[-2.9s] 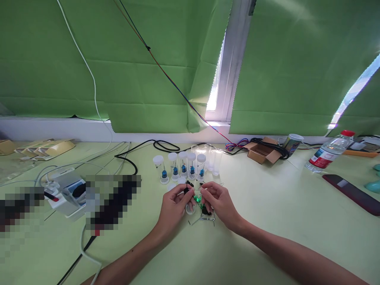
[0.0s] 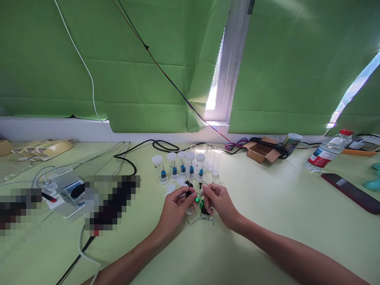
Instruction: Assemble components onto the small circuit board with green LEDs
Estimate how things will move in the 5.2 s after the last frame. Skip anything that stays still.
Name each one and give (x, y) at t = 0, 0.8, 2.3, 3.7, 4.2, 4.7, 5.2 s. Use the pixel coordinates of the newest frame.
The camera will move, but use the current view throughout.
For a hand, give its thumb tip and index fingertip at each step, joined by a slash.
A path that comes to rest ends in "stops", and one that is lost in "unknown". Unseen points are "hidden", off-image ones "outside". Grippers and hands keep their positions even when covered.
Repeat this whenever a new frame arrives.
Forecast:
left hand: (197, 194)/(196, 194) (198, 197)/(198, 198) (190, 187)/(187, 185) (192, 189)/(194, 189) (195, 191)/(197, 188) stops
right hand: (203, 185)/(206, 198) (201, 187)/(208, 199) (209, 182)/(210, 187) (207, 199)/(205, 199) (210, 193)/(208, 196) (213, 187)/(211, 190) (212, 187)/(212, 190)

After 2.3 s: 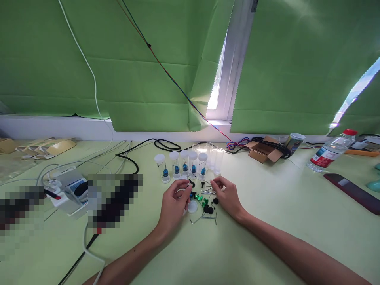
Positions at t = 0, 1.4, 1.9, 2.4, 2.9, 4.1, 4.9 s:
left hand: (193, 186)/(189, 183) (195, 188)/(196, 187) (198, 189)/(199, 187) (197, 190)/(200, 187) stops
right hand: (212, 180)/(212, 186) (210, 198)/(207, 197) (212, 192)/(211, 195) (216, 186)/(214, 189) (215, 186)/(215, 189) (213, 189)/(217, 195) (213, 186)/(215, 192)

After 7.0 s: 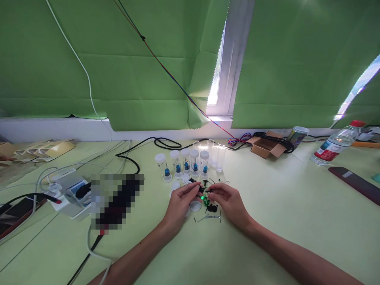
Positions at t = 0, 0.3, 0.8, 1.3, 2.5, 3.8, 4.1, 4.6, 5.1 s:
left hand: (198, 187)/(201, 184) (197, 185)/(202, 184) (191, 180)/(203, 185) (195, 182)/(202, 186) (202, 187)/(200, 198) (201, 188)/(202, 202) stops

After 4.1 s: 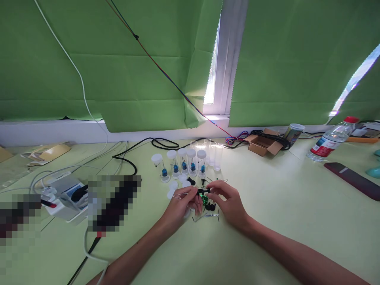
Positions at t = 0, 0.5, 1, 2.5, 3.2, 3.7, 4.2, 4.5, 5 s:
right hand: (209, 194)/(207, 189) (209, 193)/(208, 190) (210, 189)/(208, 191) (208, 193)/(210, 201) (207, 195)/(204, 188) (207, 195)/(205, 192) (208, 193)/(209, 200) (208, 193)/(207, 198) (207, 195)/(204, 191)

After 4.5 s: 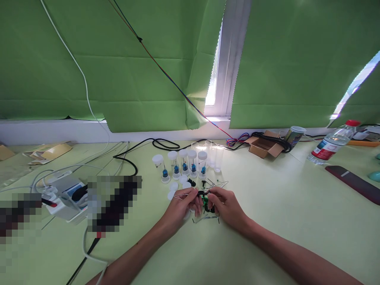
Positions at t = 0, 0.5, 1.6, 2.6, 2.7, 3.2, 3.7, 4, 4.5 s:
right hand: (208, 194)/(207, 199) (208, 197)/(204, 192) (208, 196)/(205, 191) (207, 195)/(205, 195) (207, 197)/(204, 192) (207, 197)/(206, 196) (207, 195)/(206, 197) (207, 198)/(207, 191) (207, 195)/(206, 198)

